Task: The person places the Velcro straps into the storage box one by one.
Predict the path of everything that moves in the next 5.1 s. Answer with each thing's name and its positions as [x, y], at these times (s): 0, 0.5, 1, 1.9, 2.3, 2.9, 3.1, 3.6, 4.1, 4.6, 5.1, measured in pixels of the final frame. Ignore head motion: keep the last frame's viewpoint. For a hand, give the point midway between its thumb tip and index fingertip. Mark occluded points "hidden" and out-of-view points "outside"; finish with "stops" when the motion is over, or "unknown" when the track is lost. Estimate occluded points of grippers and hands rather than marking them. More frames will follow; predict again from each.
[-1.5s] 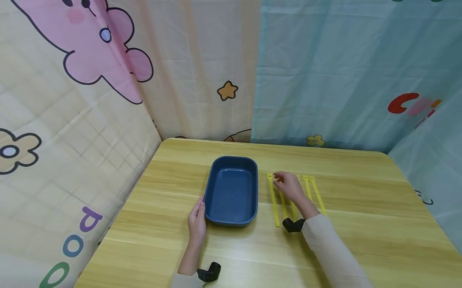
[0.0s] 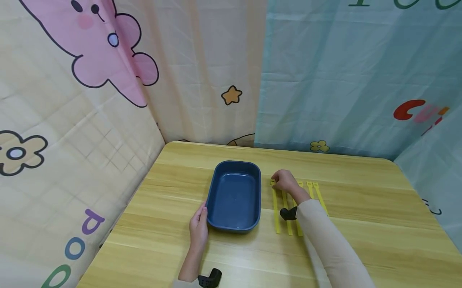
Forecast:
yellow Velcro strap: [276, 206] [276, 205] [277, 204] [274, 196] [275, 189] [272, 183] [268, 181] [250, 186] [225, 200] [221, 200] [220, 199]
right hand: [271, 183] [272, 179] [277, 176] [273, 172] [273, 168] [271, 159] [268, 158] [251, 164] [227, 178] stops

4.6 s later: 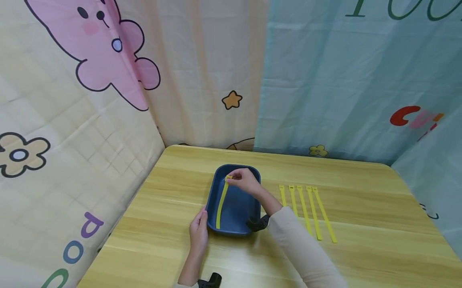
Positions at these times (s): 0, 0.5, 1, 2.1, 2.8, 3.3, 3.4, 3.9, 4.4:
right hand: [225, 180] [224, 180] [222, 180] [228, 174] [251, 169] [265, 172] [267, 174] [279, 180] [281, 183]

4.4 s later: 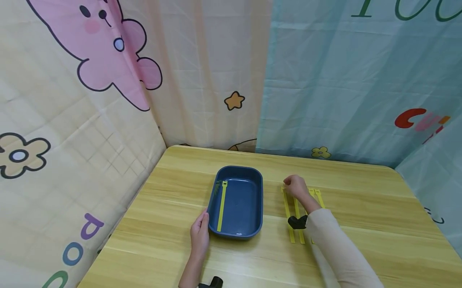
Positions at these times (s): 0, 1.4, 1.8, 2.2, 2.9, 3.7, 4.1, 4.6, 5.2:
yellow Velcro strap: [288, 214] [287, 213] [289, 212] [290, 213] [293, 213] [293, 213] [295, 212] stops

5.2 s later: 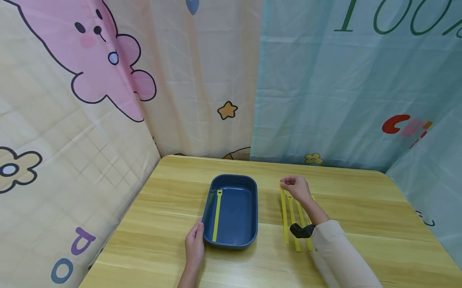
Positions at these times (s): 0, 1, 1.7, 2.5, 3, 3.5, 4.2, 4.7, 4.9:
yellow Velcro strap: [284, 214] [281, 201] [275, 189] [252, 188] [240, 200] [228, 211] [227, 213] stops
right hand: [280, 184] [277, 175] [274, 164] [259, 162] [246, 174] [232, 185] [232, 187] stops

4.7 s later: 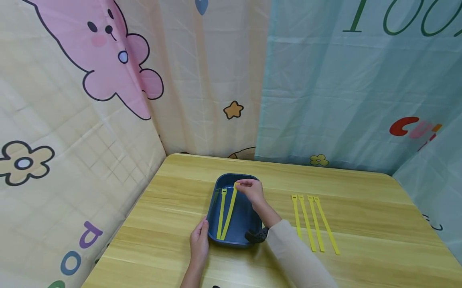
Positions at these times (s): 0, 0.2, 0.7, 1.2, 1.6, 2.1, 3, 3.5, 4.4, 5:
right hand: [234, 185] [233, 185] [232, 186] [232, 188] [233, 188] [234, 187] [236, 180] [250, 180] [269, 183] [282, 185]

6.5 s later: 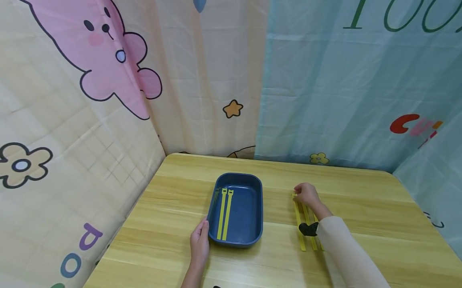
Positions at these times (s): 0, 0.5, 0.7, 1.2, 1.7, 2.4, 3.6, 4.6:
right hand: [293, 195] [293, 196] [293, 196] [292, 197] [292, 198] [294, 194] [293, 186] [295, 183]

